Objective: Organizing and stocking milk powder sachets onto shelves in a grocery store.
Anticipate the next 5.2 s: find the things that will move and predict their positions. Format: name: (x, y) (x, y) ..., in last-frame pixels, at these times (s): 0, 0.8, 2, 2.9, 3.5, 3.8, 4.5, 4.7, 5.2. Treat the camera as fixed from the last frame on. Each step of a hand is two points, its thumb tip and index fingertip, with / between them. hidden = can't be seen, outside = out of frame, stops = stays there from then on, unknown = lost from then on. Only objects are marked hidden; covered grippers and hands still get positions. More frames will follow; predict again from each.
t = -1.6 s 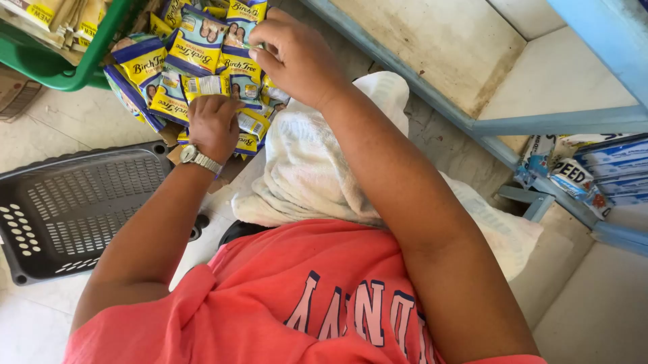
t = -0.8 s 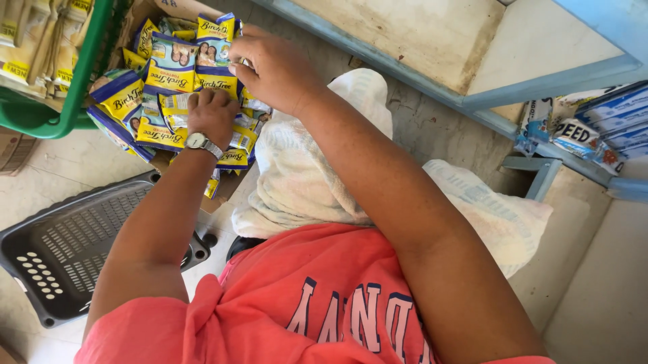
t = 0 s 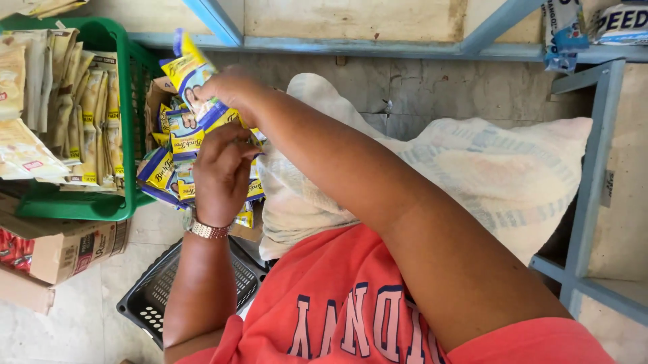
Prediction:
yellow Birch Tree twin sachet strip: (202, 93) (347, 49) (325, 81) (357, 53) (239, 23) (242, 22) (331, 43) (370, 27) outside
left hand: (249, 153)/(252, 149) (328, 38)/outside (292, 26)/(298, 44) (347, 60)/(356, 41) outside outside (313, 20)/outside (325, 42)/(331, 15) (361, 88)/(360, 56)
right hand: (193, 91)/(196, 91) (364, 58)/(348, 16) (342, 95)/(332, 68) (374, 62)/(371, 36) (348, 101)/(336, 82) (354, 84)/(352, 90) (350, 98)/(340, 65) (385, 49)/(373, 37) (451, 18)/outside

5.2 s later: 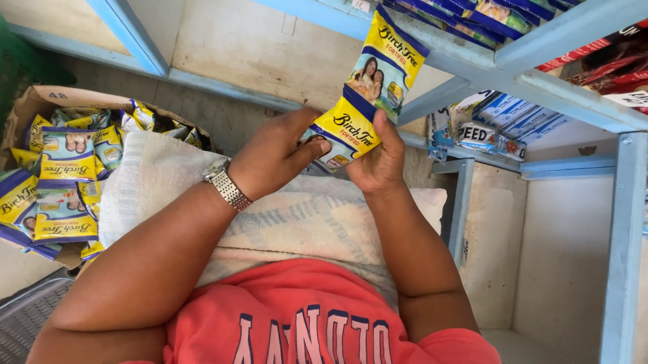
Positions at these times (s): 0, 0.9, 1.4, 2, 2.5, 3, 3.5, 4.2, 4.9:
yellow Birch Tree twin sachet strip: (367, 96) (359, 98) (359, 103) (345, 119) (340, 138) (352, 130) (360, 103) (432, 25) outside
left hand: (327, 146)/(327, 123) (327, 131)/(322, 107) (320, 116)/(316, 119) (329, 126)/(319, 126) (333, 129)/(320, 126) (339, 140)/(322, 136) (326, 138)/(324, 122) (354, 113)/(385, 64) outside
right hand: (387, 114)/(370, 90) (372, 113)/(365, 102) (368, 116)/(357, 104) (361, 129)/(353, 115) (363, 127)/(345, 121) (389, 113)/(369, 110) (378, 121)/(375, 109) (502, 29)/(488, 31) outside

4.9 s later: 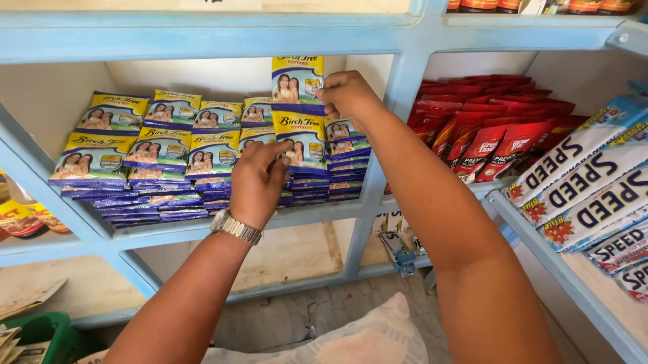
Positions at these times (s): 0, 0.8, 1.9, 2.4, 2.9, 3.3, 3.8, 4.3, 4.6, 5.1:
yellow Birch Tree twin sachet strip: (299, 109) (306, 112) (310, 126) (324, 122) hidden hidden hidden hidden hidden hidden
yellow Birch Tree twin sachet strip: outside outside outside outside outside outside outside outside outside (106, 350)
left hand: (284, 161)/(288, 144) (294, 140)/(302, 130) (274, 198)/(282, 190) (197, 305)/(203, 296) outside outside outside outside outside (134, 363)/(141, 343)
right hand: (315, 92)/(321, 97) (319, 101)/(321, 101) (290, 104)/(295, 97) (338, 82)/(338, 96) unknown

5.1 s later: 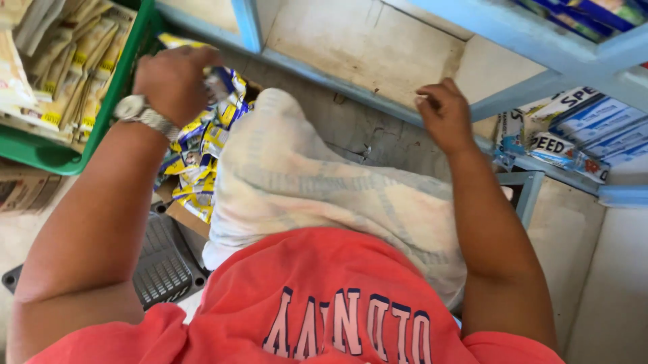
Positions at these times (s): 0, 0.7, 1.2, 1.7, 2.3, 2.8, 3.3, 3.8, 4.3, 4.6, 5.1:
yellow Birch Tree twin sachet strip: (208, 69) (391, 86) (400, 93) (401, 104) (399, 115) (394, 96) (394, 91) (391, 95) (400, 112) (416, 106) (422, 74)
left hand: (206, 85)/(216, 66) (384, 43)/(408, 0) (396, 85)/(401, 60) (395, 94)/(404, 73) (399, 88)/(397, 82) (390, 67)/(388, 65) (390, 60)/(388, 64) (390, 61)/(388, 65) (405, 75)/(397, 83) (403, 77)/(401, 92) (404, 71)/(403, 71)
right hand: (415, 101)/(417, 92) (403, 90)/(402, 87) (417, 89)/(413, 74) (411, 93)/(401, 87) (428, 89)/(410, 89) (405, 103)/(399, 92) (417, 93)/(408, 84) (396, 101)/(399, 75) (435, 87)/(416, 89) (479, 77)/(449, 79) (408, 97)/(402, 84)

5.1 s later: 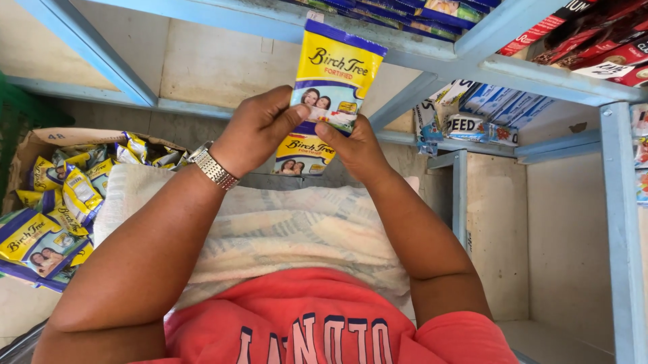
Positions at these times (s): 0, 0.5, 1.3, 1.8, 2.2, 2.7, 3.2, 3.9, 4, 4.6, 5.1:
yellow Birch Tree twin sachet strip: (324, 106) (355, 102) (317, 118) (283, 88) (285, 88) (284, 89) (297, 93) (366, 25) (379, 0) outside outside
left hand: (304, 110)/(304, 109) (320, 133)/(323, 125) (313, 137)/(314, 111) (274, 88)/(275, 68) (276, 87)/(276, 67) (277, 90)/(280, 71) (289, 103)/(293, 84) (305, 112)/(313, 89) (305, 107)/(312, 87) outside outside
right hand: (320, 128)/(312, 117) (357, 105)/(353, 91) (325, 128)/(320, 115) (302, 144)/(295, 135) (316, 132)/(305, 113) (299, 162)/(291, 148) (322, 151)/(316, 123) (399, 40)/(388, 27) (419, 4)/outside outside outside

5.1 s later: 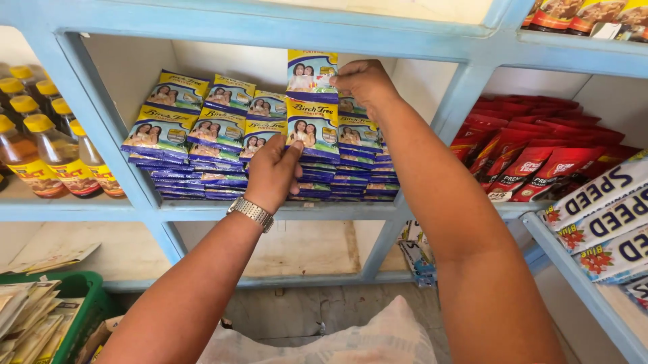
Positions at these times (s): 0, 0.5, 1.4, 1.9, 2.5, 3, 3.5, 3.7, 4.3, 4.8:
yellow Birch Tree twin sachet strip: (312, 101) (314, 103) (312, 127) (312, 127) hidden hidden hidden hidden hidden hidden
left hand: (300, 146)/(298, 156) (304, 138)/(299, 148) (296, 198)/(294, 198) (263, 250)/(264, 249) outside outside outside outside outside outside
right hand: (331, 81)/(337, 77) (330, 91)/(335, 88) (300, 112)/(302, 102) (301, 123)/(304, 108) (275, 238)/(265, 237) (325, 277)/(326, 277) (347, 274)/(346, 274) (317, 265)/(316, 267) (152, 348)/(162, 354) (150, 343)/(156, 353)

